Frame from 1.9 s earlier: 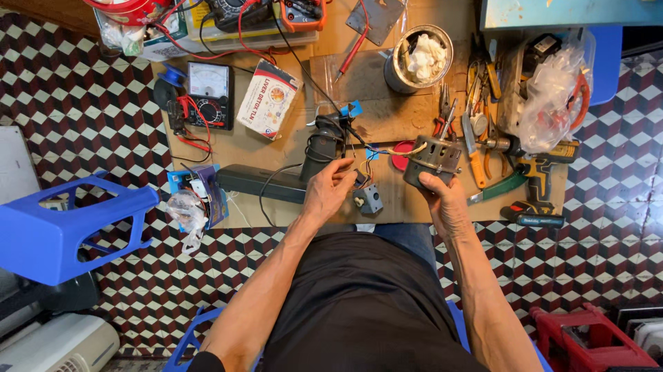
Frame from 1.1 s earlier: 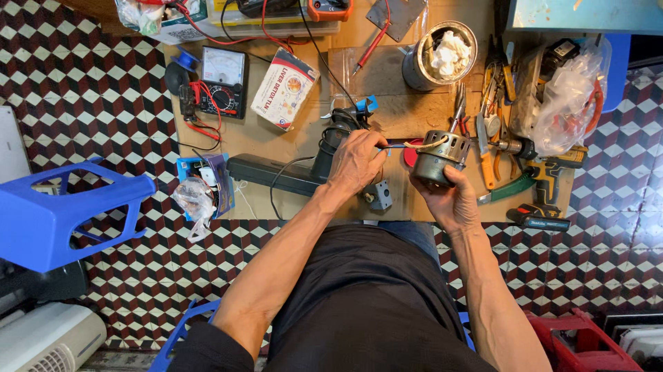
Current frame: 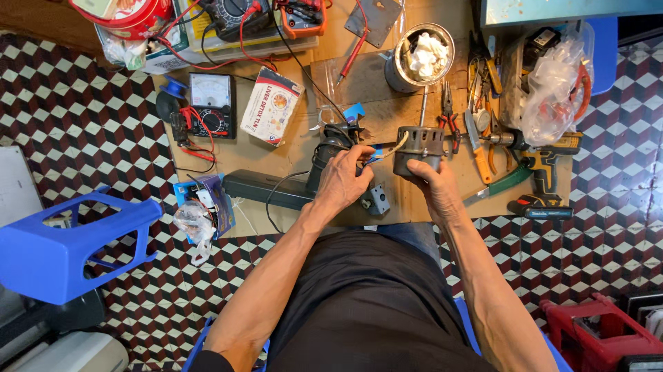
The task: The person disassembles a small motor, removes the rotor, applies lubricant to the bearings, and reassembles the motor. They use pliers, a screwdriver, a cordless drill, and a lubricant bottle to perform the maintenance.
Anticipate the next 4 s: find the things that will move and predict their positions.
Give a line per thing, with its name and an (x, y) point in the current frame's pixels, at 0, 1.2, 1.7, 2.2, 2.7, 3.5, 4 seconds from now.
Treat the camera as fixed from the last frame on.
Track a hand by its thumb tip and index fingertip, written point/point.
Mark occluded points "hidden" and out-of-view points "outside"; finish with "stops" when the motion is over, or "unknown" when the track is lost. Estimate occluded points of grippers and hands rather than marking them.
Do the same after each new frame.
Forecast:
gray metal fan motor with shaft: (418, 151) (401, 145) (413, 138) stops
left hand: (370, 166)/(369, 149) (388, 159)/(374, 157) (410, 139)/(414, 127) (407, 133)/(411, 124) (406, 133)/(407, 125) (415, 118)/(415, 110) (414, 124)/(414, 116)
right hand: (414, 163)/(412, 153) (392, 172)/(427, 129) (406, 162)/(430, 116) (404, 158)/(424, 112) (401, 154)/(418, 108) (419, 119)/(419, 118) (422, 120)/(425, 119)

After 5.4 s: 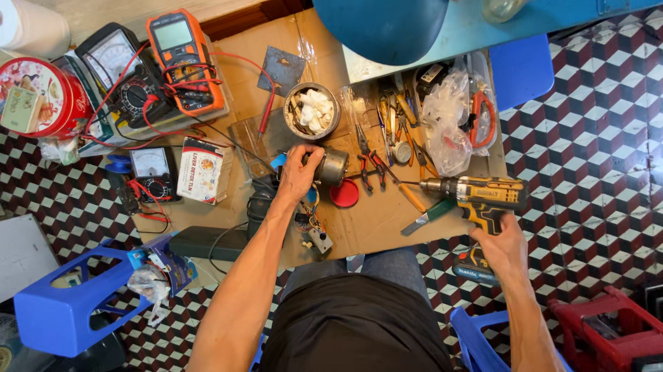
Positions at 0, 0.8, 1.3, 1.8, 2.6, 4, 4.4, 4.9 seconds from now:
gray metal fan motor with shaft: (329, 166) (326, 165) (327, 163) (327, 163) (316, 156) stops
yellow and black cordless drill: (485, 207) (431, 215) (421, 205) (422, 206) (473, 231) (500, 185) (489, 177) (480, 178)
left hand: (327, 144)/(322, 145) (327, 140)/(324, 139) (328, 141)/(325, 141) (328, 140)/(324, 141) (231, 186)/(237, 178) (263, 278)/(255, 269) (281, 293)/(274, 285) (284, 279)/(276, 269)
right hand: (472, 229)/(489, 215) (422, 212)/(421, 201) (407, 205)/(404, 196) (408, 206)/(404, 197) (475, 223)/(461, 219) (485, 168)/(474, 168) (466, 173)/(469, 177) (454, 187)/(460, 185)

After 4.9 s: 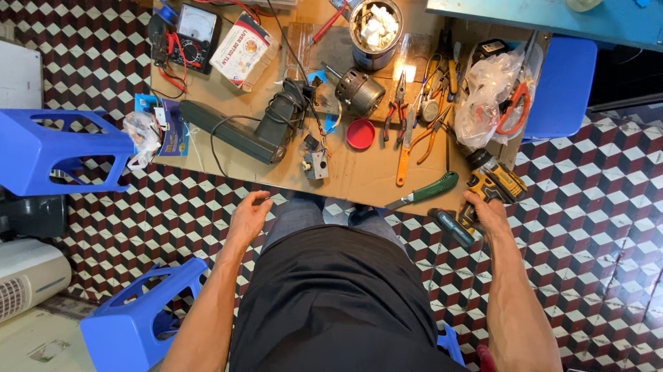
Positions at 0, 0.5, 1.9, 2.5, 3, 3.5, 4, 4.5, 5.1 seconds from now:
gray metal fan motor with shaft: (359, 91) (359, 91) (369, 102) (371, 137) (360, 136) (356, 133) (372, 132) (365, 125) (348, 138)
yellow and black cordless drill: (487, 186) (484, 185) (464, 169) stops
black plastic fan base with neck: (255, 136) (255, 136) (248, 134) (247, 140) (238, 124) (229, 123) (242, 128) (236, 119) (236, 113)
small gray wired gearbox: (317, 164) (317, 164) (317, 164) (315, 167) (311, 161) (306, 156) (308, 159) (307, 156) (302, 161)
left hand: (272, 199)/(268, 190) (267, 184)/(264, 177) (313, 123)/(287, 98) (306, 131)/(289, 106) (277, 122)/(270, 102) (277, 134)/(261, 111) (295, 139)/(276, 113) (287, 146)/(281, 94) (292, 147)/(297, 108)
right hand: (460, 185)/(465, 189) (472, 189)/(487, 200) (352, 117)/(384, 97) (373, 145)/(379, 131) (365, 145)/(372, 132) (362, 143)/(372, 130) (379, 142)/(389, 128) (374, 140)/(379, 118) (352, 161)/(359, 129)

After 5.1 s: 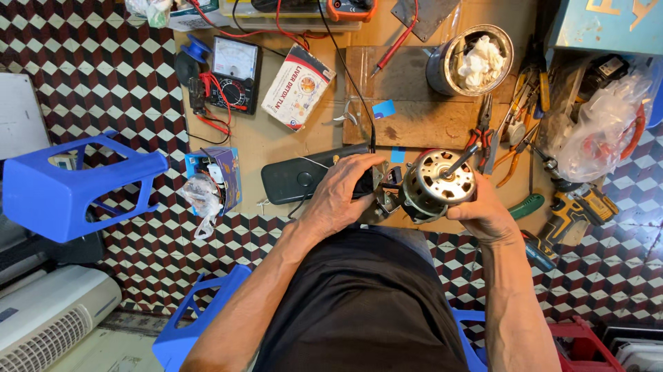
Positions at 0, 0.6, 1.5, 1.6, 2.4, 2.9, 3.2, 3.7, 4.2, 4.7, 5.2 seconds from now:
gray metal fan motor with shaft: (437, 183) (422, 176) (436, 161) (440, 160) (445, 152) (444, 159) (437, 161) (423, 164) (421, 163) (420, 166) (429, 166)
black plastic fan base with neck: (316, 176) (312, 175) (306, 173) (306, 173) (308, 174) (308, 174) (307, 176) (305, 176) (303, 174) (303, 175) (308, 175)
left hand: (375, 197)/(380, 159) (382, 200)/(385, 155) (382, 192)/(391, 145) (383, 191)/(390, 144) (385, 184)/(389, 140) (386, 187)/(389, 142) (385, 188)/(388, 144) (380, 188)/(380, 149) (379, 188)/(380, 148) (383, 192)/(380, 155) (381, 198)/(378, 163)
right hand: (449, 213)/(439, 163) (433, 211)/(422, 151) (447, 189)/(438, 139) (451, 187)/(444, 137) (472, 168)/(453, 126) (461, 178)/(452, 132) (447, 189)/(443, 132) (434, 199)/(423, 135) (435, 200)/(424, 136) (433, 202)/(423, 140) (439, 200)/(432, 135)

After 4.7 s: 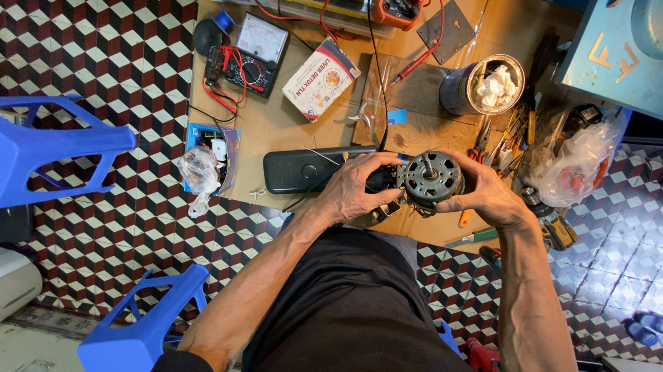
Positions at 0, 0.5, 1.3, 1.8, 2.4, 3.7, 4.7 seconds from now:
gray metal fan motor with shaft: (431, 180) (438, 181) (450, 180) (446, 188) (432, 195) (432, 182) (427, 183)
black plastic fan base with neck: (321, 170) (329, 170) (345, 174) (341, 173) (331, 173) (324, 175) (323, 173)
small gray wired gearbox: (383, 211) (390, 209) (400, 210) (398, 210) (390, 215) (387, 210) (387, 210)
left hand: (398, 197)/(399, 163) (397, 202)/(396, 170) (390, 212)/(389, 181) (392, 212)/(391, 180) (396, 211)/(397, 176) (398, 201)/(400, 166) (398, 201)/(400, 166)
right hand: (442, 213)/(434, 157) (448, 212)/(441, 155) (455, 211)/(452, 157) (456, 219)/(447, 163) (442, 230)/(427, 170) (447, 212)/(435, 155) (440, 216)/(427, 162)

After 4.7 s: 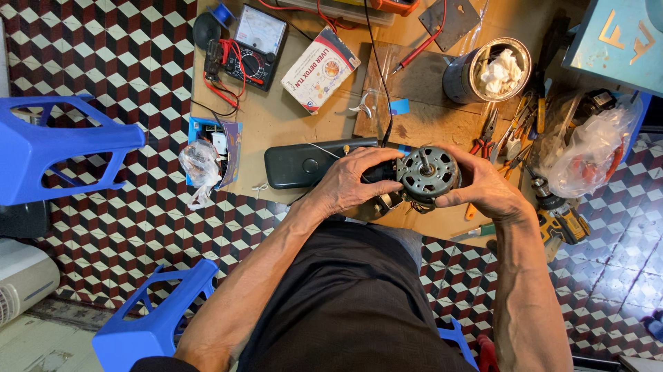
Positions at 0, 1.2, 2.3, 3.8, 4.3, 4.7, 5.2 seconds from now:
gray metal fan motor with shaft: (429, 174) (432, 174) (433, 176) (421, 130) (474, 164) (468, 162) (456, 145)
black plastic fan base with neck: (321, 164) (319, 164) (320, 162) (320, 157) (327, 163) (333, 165) (337, 169)
left hand: (398, 191)/(400, 155) (400, 192)/(399, 158) (402, 195)/(401, 160) (396, 130)/(391, 117) (405, 189)/(399, 152) (425, 178)/(417, 147) (483, 141)/(429, 123)
right hand: (442, 206)/(429, 152) (446, 207)/(429, 151) (447, 208)/(431, 152) (439, 152)/(417, 109) (501, 181)/(481, 142) (487, 174)/(473, 145) (445, 156)/(481, 124)

